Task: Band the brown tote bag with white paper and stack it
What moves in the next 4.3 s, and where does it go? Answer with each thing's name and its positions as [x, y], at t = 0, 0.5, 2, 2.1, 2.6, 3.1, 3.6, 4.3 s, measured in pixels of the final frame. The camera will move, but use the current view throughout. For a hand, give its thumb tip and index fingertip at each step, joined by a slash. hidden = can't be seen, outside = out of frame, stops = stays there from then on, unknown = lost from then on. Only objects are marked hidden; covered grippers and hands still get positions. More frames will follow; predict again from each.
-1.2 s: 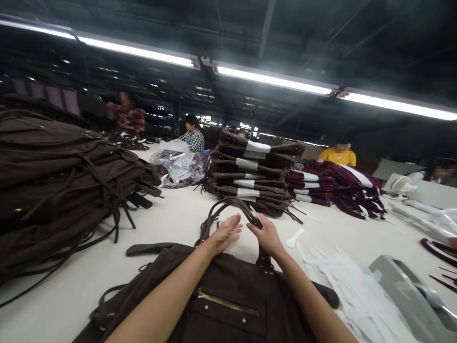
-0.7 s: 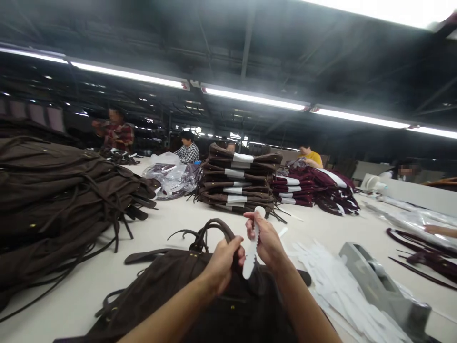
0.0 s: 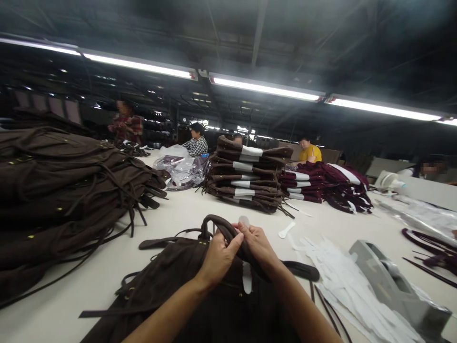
brown tote bag: [208, 291] [209, 292] [226, 273] [225, 272] [216, 271] stops
white serrated band strip: [246, 252] [246, 224] [251, 206] [250, 207] [240, 213] [240, 215] stops
left hand: [244, 234]/[242, 233] [245, 231]/[246, 237] [251, 212]/[250, 213] [249, 211]/[249, 213] [240, 210]/[239, 223] [241, 212]/[240, 223] stops
right hand: [242, 219]/[232, 224] [239, 222]/[227, 221] [250, 206]/[243, 212] [250, 207]/[243, 210] [243, 213]/[241, 205] [243, 216]/[240, 205] [243, 217]/[239, 209] [245, 212]/[240, 209]

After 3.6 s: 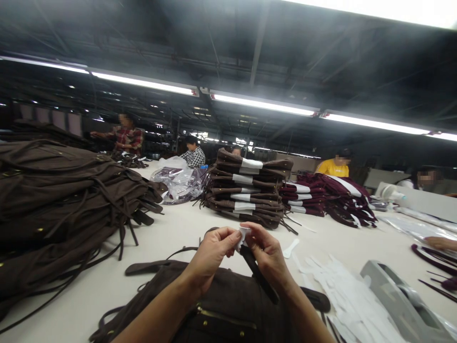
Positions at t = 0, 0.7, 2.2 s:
brown tote bag: [216, 306] [214, 307] [232, 303]

